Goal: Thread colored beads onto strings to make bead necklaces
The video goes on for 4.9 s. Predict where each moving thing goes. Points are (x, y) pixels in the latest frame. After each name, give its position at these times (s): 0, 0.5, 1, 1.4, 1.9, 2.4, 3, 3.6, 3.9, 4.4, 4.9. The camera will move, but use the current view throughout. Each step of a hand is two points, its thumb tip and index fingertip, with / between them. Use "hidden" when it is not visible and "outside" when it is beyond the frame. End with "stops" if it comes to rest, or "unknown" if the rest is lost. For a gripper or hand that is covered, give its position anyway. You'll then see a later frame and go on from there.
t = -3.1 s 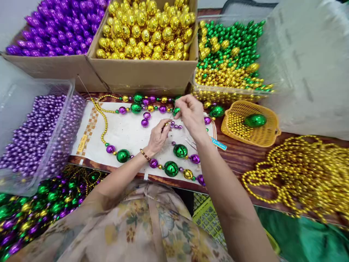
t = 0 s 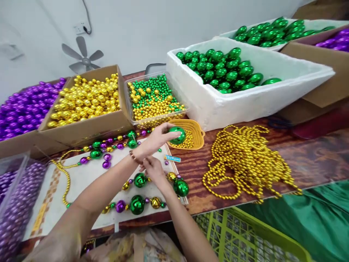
large green oval bead: (177, 135) (98, 154) (92, 154) (91, 154) (87, 161) (100, 165) (142, 159) (127, 170) (123, 172) (123, 173) (116, 168)
long beading needle: (135, 146) (121, 151) (105, 172) (108, 172) (110, 171) (94, 157) (134, 145) (115, 161) (109, 163) (108, 164) (110, 161)
small purple bead: hidden hidden hidden hidden hidden hidden hidden (101, 154) (93, 157) (94, 159) (103, 163)
left hand: (180, 133)/(178, 130) (87, 150)/(98, 152) (78, 150)/(87, 148) (77, 150)/(86, 150) (71, 161)/(83, 153) (89, 167)/(97, 156) (125, 163)/(125, 162) (96, 155)/(100, 153) (89, 156)/(91, 154) (88, 158)/(94, 155) (98, 159)/(107, 157)
right hand: (142, 159)/(142, 164) (125, 167)/(126, 166) (116, 186)/(113, 187) (116, 186)/(114, 186) (113, 180)/(112, 179) (113, 180)/(114, 177) (138, 168)/(140, 171) (127, 179)/(128, 180) (123, 181)/(123, 182) (123, 182)/(123, 184) (118, 176)/(121, 177)

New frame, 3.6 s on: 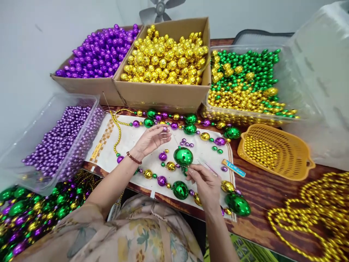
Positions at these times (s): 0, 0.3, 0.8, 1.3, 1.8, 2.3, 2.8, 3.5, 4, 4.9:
large green oval bead: (183, 156) (178, 156) (177, 157) (174, 149) (173, 148) (169, 142) (167, 145) (156, 152) (152, 153) (152, 153)
long beading needle: (177, 142) (170, 141) (168, 142) (171, 140) (171, 138) (170, 119) (216, 110) (265, 74) (197, 119) (180, 136)
small purple bead: (165, 129) (157, 128) (158, 131) (168, 140) hidden hidden hidden hidden (150, 145) (150, 145)
left hand: (165, 128)/(166, 127) (158, 126)/(160, 125) (159, 128)/(163, 127) (172, 135)/(177, 136) (169, 133)/(173, 134) (174, 125)/(176, 128) (179, 133)/(179, 141) (160, 140)/(162, 142) (147, 138)/(149, 135) (177, 69)/(179, 62)
right hand: (189, 168)/(187, 169) (184, 168)/(182, 169) (183, 168)/(181, 169) (178, 160)/(177, 161) (175, 157)/(177, 158) (171, 150)/(175, 144) (199, 113)/(195, 117) (230, 107)/(225, 119) (188, 137)/(185, 135) (177, 151)/(173, 151)

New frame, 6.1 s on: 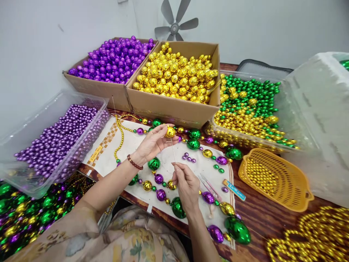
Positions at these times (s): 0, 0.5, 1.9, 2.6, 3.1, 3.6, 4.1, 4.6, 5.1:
long beading needle: (174, 151) (170, 151) (201, 158) (183, 144) (168, 147) (168, 147) (167, 131) (203, 142) (237, 111)
medium gold bead: (171, 132) (166, 135) (198, 173) (184, 164) (173, 164) (172, 164) (166, 155) hidden hidden
small green bead: hidden hidden hidden (174, 130) (165, 129) (164, 132) (167, 146) hidden hidden
left hand: (168, 127)/(172, 125) (164, 129)/(166, 131) (224, 174)/(228, 174) (174, 128)/(176, 128) (165, 129)/(164, 127) (165, 130)/(163, 126) (170, 139)/(174, 142) (186, 148)/(185, 155) (168, 141)/(166, 146)
right hand: (176, 167)/(171, 166) (174, 164)/(169, 165) (195, 180)/(187, 181) (185, 176)/(179, 174) (175, 176)/(170, 176) (174, 175)/(170, 174) (168, 162)/(178, 146) (212, 138)/(204, 142) (217, 126)/(205, 129)

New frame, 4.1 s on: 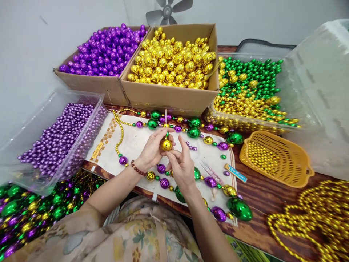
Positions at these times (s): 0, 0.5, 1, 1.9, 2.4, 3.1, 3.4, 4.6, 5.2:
long beading needle: (166, 120) (202, 128) (236, 90) (163, 141) (137, 138) (124, 136) (125, 135) (143, 145) (144, 147)
medium gold bead: (166, 145) hidden hidden hidden hidden (136, 137) stops
small green bead: (167, 135) hidden hidden hidden (145, 135) stops
left hand: (169, 128)/(174, 131) (186, 135)/(185, 142) (167, 130)/(166, 136) (140, 134)/(142, 130) (137, 144)/(141, 144) (123, 141)/(126, 140) (124, 139)/(128, 139) (142, 152)/(150, 147) (143, 154)/(151, 148)
right hand: (169, 151)/(178, 135) (211, 122)/(204, 127) (216, 108)/(204, 114) (166, 148)/(164, 149) (142, 142)/(140, 146) (143, 141)/(143, 142) (143, 141)/(143, 143) (149, 148)/(150, 152) (149, 148)/(149, 152)

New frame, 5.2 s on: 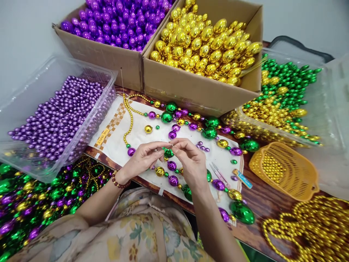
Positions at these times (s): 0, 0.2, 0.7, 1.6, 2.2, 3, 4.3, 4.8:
long beading needle: (166, 145) (166, 145) (166, 147) (171, 143) (174, 141) (165, 141) (168, 130) (161, 132)
medium gold bead: (148, 129) (148, 129) (148, 129) (148, 129) (150, 126) (152, 117) (174, 142) (169, 144)
small green bead: (158, 127) (158, 127) (158, 127) (158, 127) (158, 127) (158, 127) (157, 122) (147, 116)
left hand: (165, 152)/(173, 146) (165, 153)/(172, 147) (162, 152)/(174, 151) (160, 147)/(163, 147) (153, 129)/(155, 123) (149, 116)/(149, 115) (158, 124)/(159, 121) (147, 114)/(149, 114)
right hand: (173, 147)/(173, 152) (172, 147)/(172, 151) (171, 145)/(171, 149) (168, 147)/(163, 149) (179, 150)/(177, 151) (174, 154)/(172, 156) (177, 148)/(176, 150) (174, 151)/(172, 153)

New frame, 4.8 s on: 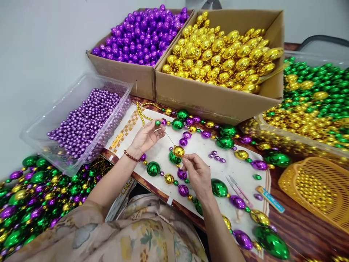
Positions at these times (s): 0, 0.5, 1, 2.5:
long beading needle: (170, 139) (169, 140) (166, 132) hidden
medium gold bead: (178, 151) (177, 151) (172, 141) (161, 145)
small green bead: (158, 123) (158, 124) (168, 133) hidden
partly strung multicolored bead necklace: (199, 207) (199, 207) (199, 207) (209, 209)
left hand: (157, 121)/(160, 121) (158, 121)/(161, 122) (167, 128)/(171, 129) (165, 132)/(166, 133)
right hand: (183, 158)/(181, 160) (182, 158)/(180, 160) (175, 146)/(174, 148) (206, 148)/(205, 151)

